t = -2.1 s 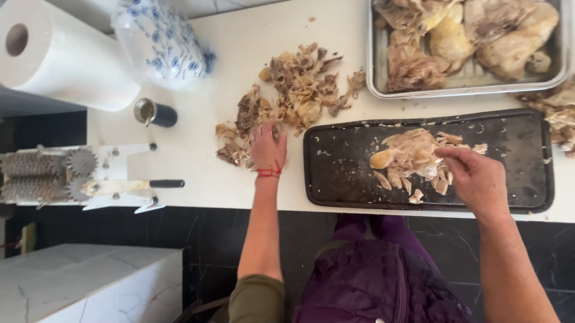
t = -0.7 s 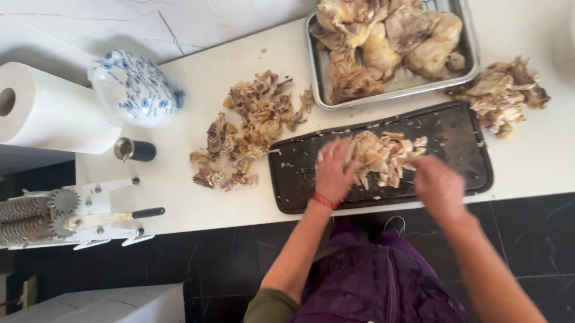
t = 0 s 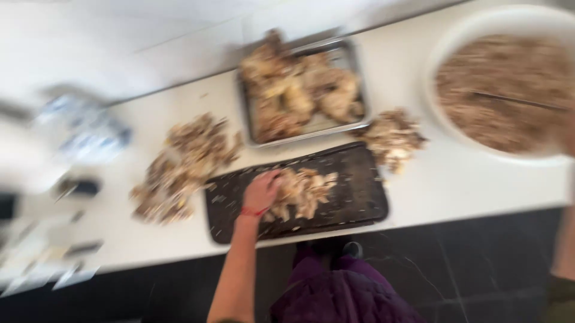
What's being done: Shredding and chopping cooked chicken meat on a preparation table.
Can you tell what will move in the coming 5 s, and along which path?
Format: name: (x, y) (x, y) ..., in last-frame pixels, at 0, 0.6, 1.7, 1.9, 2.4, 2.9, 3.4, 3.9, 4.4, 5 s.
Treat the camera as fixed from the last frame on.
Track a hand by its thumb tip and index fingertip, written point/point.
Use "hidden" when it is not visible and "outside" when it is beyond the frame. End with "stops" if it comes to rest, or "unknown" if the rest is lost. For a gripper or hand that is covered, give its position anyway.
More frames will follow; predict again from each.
large kitchen knife: hidden (453, 156) (330, 186) (321, 186) (317, 186) (305, 186) (305, 184) (298, 188) (298, 179) (292, 177)
pile of deboned chicken meat: (301, 191) (315, 197) (276, 194) (274, 194) (270, 194) (266, 195) (265, 194) (266, 194) (265, 191) (282, 190)
left hand: (280, 180)/(279, 172) (324, 184)/(324, 171) (307, 196)/(310, 184) (304, 189)/(305, 187) (298, 191)/(298, 189) (298, 192)/(298, 190) (297, 191)/(296, 189) (291, 192)/(290, 193) (288, 197)/(290, 189) (280, 187)/(284, 185)

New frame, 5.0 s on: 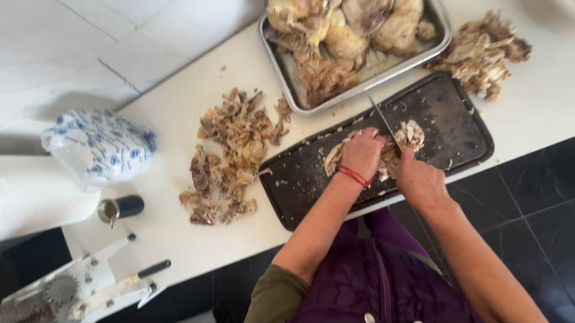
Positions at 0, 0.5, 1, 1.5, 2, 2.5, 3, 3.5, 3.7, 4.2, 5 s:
large kitchen knife: (392, 135) (393, 144) (389, 149) (385, 142) (378, 146) (368, 141) (374, 146) (370, 146) (373, 155) (371, 155) (360, 156)
left hand: (379, 149)/(383, 146) (379, 149)/(380, 145) (378, 164)/(375, 144) (379, 173)/(373, 142) (372, 170)/(365, 144) (361, 161)/(359, 146) (361, 163)/(360, 151) (360, 163)/(359, 154) (360, 165)/(358, 154) (359, 163)/(356, 157) (353, 163)/(352, 162)
right hand: (408, 166)/(412, 161) (409, 180)/(416, 178) (406, 182)/(411, 176) (400, 174)/(403, 170) (394, 173)/(398, 170) (387, 168)/(389, 163) (391, 172)/(394, 168) (393, 175)/(393, 169) (400, 189)/(403, 182) (398, 187)/(400, 174) (382, 174)/(383, 172)

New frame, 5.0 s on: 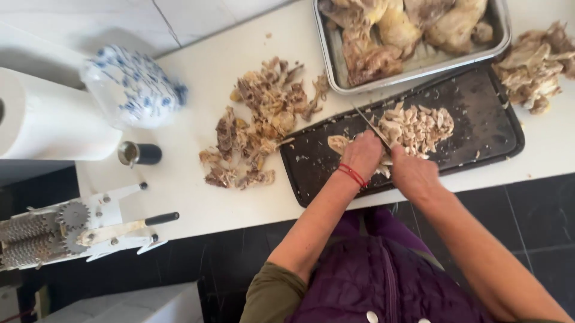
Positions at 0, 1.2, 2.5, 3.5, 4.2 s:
large kitchen knife: (382, 139) (379, 150) (395, 144) (364, 133) (368, 149)
left hand: (373, 146)/(372, 145) (364, 148)/(365, 144) (382, 168)/(349, 130) (363, 155)/(359, 145) (354, 163)/(350, 150)
right hand: (401, 161)/(402, 158) (400, 175)/(404, 170) (415, 172)/(426, 171) (386, 162)/(388, 158) (397, 178)/(401, 177)

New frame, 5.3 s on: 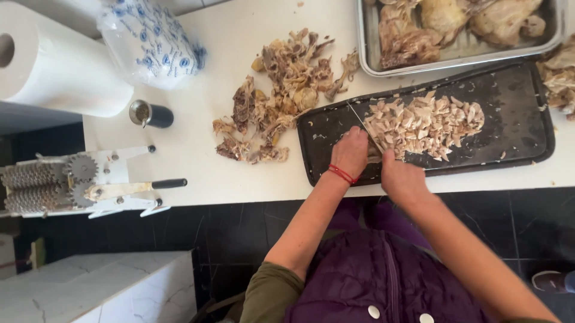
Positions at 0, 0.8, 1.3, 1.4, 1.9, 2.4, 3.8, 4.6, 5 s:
large kitchen knife: (373, 139) (367, 149) (370, 147) (369, 152) (421, 156) (422, 152) (430, 120) (418, 147) (442, 119)
pile of deboned chicken meat: (420, 127) (418, 133) (416, 131) (420, 128) (419, 126) (431, 126) (427, 129) (429, 116) (419, 133)
left hand: (363, 146)/(362, 143) (356, 157)/(358, 151) (353, 161)/(357, 153) (353, 163)/(357, 154) (376, 136)/(376, 134) (389, 122)/(386, 110) (385, 82)/(376, 72) (368, 109)/(362, 96) (373, 122)/(386, 103)
right hand: (391, 167)/(393, 157) (391, 175)/(391, 171) (395, 175)/(397, 172) (393, 181)/(394, 178) (441, 163)/(437, 157) (442, 162)/(437, 156) (453, 124)/(452, 118) (444, 152)/(439, 148) (463, 141)/(475, 144)

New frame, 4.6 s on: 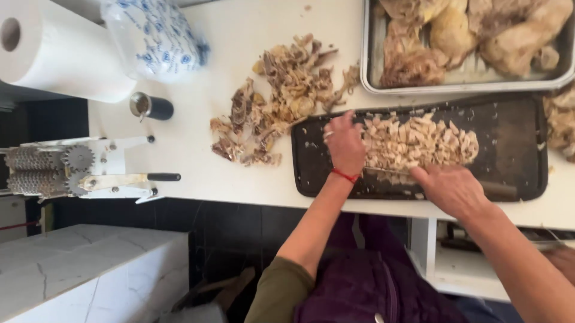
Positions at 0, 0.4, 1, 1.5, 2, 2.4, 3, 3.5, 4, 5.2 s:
large kitchen knife: (402, 173) (430, 147) (407, 156) (373, 160) (365, 156) (383, 156) (369, 159) (358, 165) (358, 163) (382, 155)
pile of deboned chicken meat: (414, 145) (406, 158) (403, 156) (398, 158) (405, 154) (402, 159) (408, 154) (404, 159) (399, 161) (409, 156)
left hand: (355, 131)/(350, 117) (362, 142)/(377, 123) (346, 150)/(349, 138) (349, 157)/(351, 152) (351, 162)/(353, 152) (351, 155)/(358, 145) (353, 154)/(353, 152) (347, 172)/(348, 168) (338, 182)/(340, 172) (365, 159)/(367, 147)
right hand: (428, 182)/(423, 177) (448, 173)/(460, 178) (429, 188)/(431, 185) (394, 192)/(397, 187) (386, 189)/(386, 187) (393, 187)/(403, 189) (382, 193)/(386, 190) (373, 199)/(376, 194) (374, 195)/(377, 193) (399, 186)/(402, 183)

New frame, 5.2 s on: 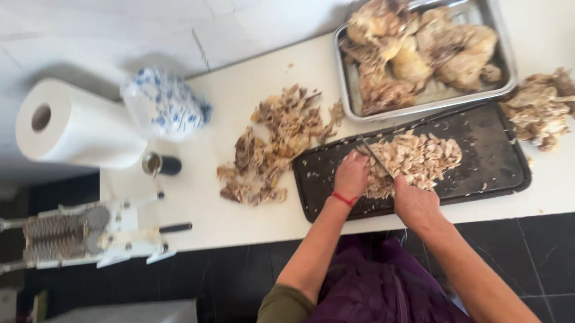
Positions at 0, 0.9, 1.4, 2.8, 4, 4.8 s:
large kitchen knife: (383, 165) (448, 150) (496, 155) (390, 170) (430, 166) (439, 163)
pile of deboned chicken meat: (408, 162) (407, 164) (412, 167) (397, 167) (401, 173) (389, 173)
left hand: (367, 170)/(368, 160) (363, 148)/(362, 141) (395, 144)/(393, 137) (370, 167)/(371, 158) (394, 154)/(393, 147) (377, 137)/(381, 139)
right hand: (403, 191)/(406, 189) (471, 171)/(479, 172) (517, 182)/(526, 184) (413, 199)/(413, 194) (437, 195)/(449, 199) (445, 195)/(457, 198)

